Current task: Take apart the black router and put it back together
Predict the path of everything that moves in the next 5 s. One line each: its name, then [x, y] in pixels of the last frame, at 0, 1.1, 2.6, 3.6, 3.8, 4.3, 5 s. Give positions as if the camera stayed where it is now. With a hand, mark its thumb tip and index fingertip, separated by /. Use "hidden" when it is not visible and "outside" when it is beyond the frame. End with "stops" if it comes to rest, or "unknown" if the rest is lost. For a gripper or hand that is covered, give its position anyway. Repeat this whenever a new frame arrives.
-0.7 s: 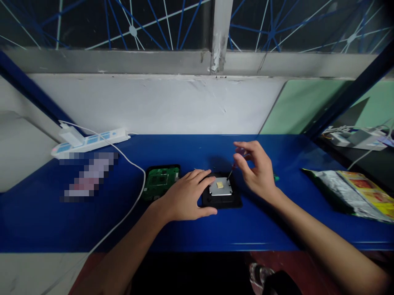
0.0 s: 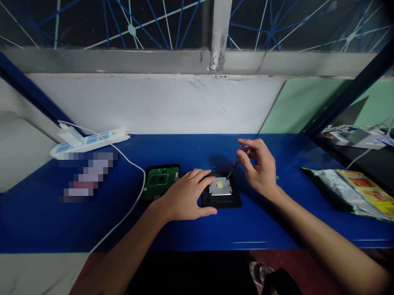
small screwdriver with clear red handle: [238, 161] [235, 160] [236, 159] [231, 153] [239, 155] [236, 167] [235, 169]
left hand: [216, 214]/[216, 180] [216, 213]/[216, 180] [216, 213]/[216, 180] [220, 187]/[215, 171] [214, 182]/[211, 167] [217, 220]/[212, 177] [216, 217]/[213, 178]
right hand: [239, 153]/[238, 141] [238, 155]/[232, 143] [238, 153]/[235, 142] [239, 149]/[243, 143] [246, 145]/[249, 137] [236, 158]/[235, 148] [240, 165]/[232, 154]

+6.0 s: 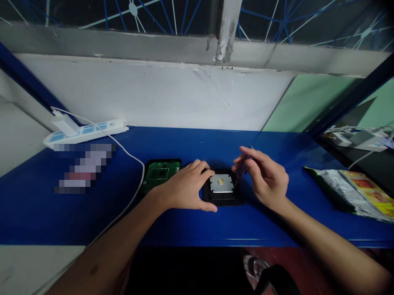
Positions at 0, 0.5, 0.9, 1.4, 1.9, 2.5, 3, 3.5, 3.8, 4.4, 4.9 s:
right hand: [248, 163]/[242, 149] [248, 163]/[246, 151] [251, 165]/[243, 157] [244, 162]/[246, 152] [244, 165]/[243, 156] [249, 165]/[246, 158] [242, 163]/[246, 155] [238, 169]/[242, 159] [252, 165]/[245, 153] [240, 168]/[243, 159] [249, 167]/[243, 157]

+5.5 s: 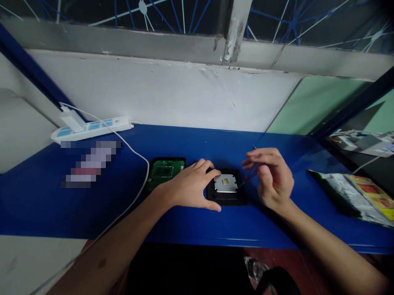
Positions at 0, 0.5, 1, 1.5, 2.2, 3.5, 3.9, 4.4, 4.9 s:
small screwdriver with clear red handle: [249, 175] [248, 173] [248, 173] [250, 174] [250, 174] [250, 172] [248, 172] [248, 159] [236, 158]
left hand: [221, 212]/[222, 175] [220, 211]/[221, 175] [220, 212]/[222, 175] [221, 212]/[222, 176] [221, 212]/[222, 176] [221, 212]/[222, 175] [220, 212]/[222, 176] [218, 215]/[220, 177] [223, 198]/[221, 172]
right hand: [261, 167]/[252, 161] [253, 165]/[252, 157] [249, 165]/[250, 157] [261, 167]/[252, 157] [265, 167]/[252, 158] [265, 165]/[254, 154] [257, 164]/[251, 151] [265, 157]/[264, 146] [246, 158]/[247, 152]

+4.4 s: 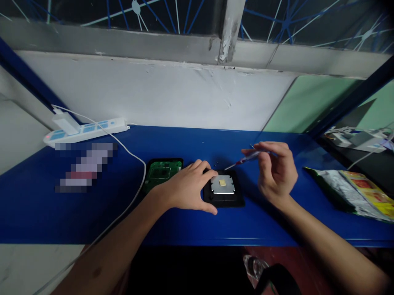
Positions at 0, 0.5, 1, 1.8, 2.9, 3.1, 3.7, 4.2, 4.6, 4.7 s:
small screwdriver with clear red handle: [244, 159] [233, 158] [233, 157] [225, 161] [220, 169] stops
left hand: [216, 216]/[218, 177] [221, 198]/[219, 172] [217, 185]/[215, 168] [223, 217]/[213, 177] [225, 216]/[218, 176] [225, 217]/[219, 178] [223, 216]/[220, 176] stops
right hand: [261, 157]/[260, 146] [243, 158]/[244, 152] [245, 156]/[247, 151] [230, 149]/[234, 139] [227, 159]/[226, 151] [228, 160]/[225, 152] [221, 162]/[221, 154] [219, 167]/[223, 156] [229, 165]/[221, 154] [226, 166]/[221, 155]

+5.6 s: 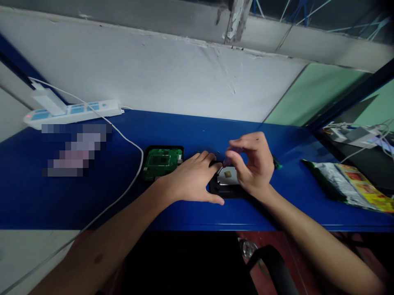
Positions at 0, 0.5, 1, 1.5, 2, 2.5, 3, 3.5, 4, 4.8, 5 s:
right hand: [228, 154]/[230, 143] [233, 153]/[229, 140] [230, 152]/[230, 142] [226, 154]/[227, 140] [231, 153]/[228, 140] [230, 153]/[231, 142] [233, 152]/[230, 140] [233, 154]/[228, 140] [237, 150]/[233, 139] [242, 151]/[230, 139] [234, 152]/[229, 139]

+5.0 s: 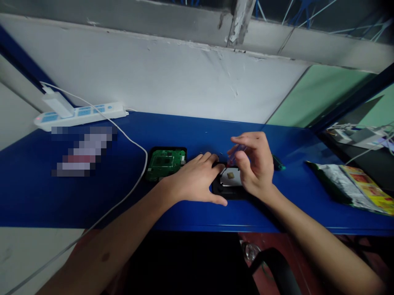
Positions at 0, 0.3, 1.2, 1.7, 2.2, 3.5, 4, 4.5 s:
small screwdriver with clear red handle: [232, 158] [232, 159] [234, 158] [241, 154] [239, 155] [238, 155] [248, 139] [240, 140]
left hand: [227, 205]/[225, 168] [226, 205]/[225, 169] [227, 205]/[225, 169] [227, 205]/[225, 168] [227, 205]/[225, 170] [227, 206]/[225, 169] [222, 207]/[222, 169] [228, 166]/[220, 157]
right hand: [237, 153]/[232, 140] [236, 152]/[235, 141] [246, 152]/[236, 142] [255, 144]/[248, 136] [250, 148]/[242, 139] [245, 147]/[242, 132] [262, 129]/[263, 119] [250, 131]/[250, 124]

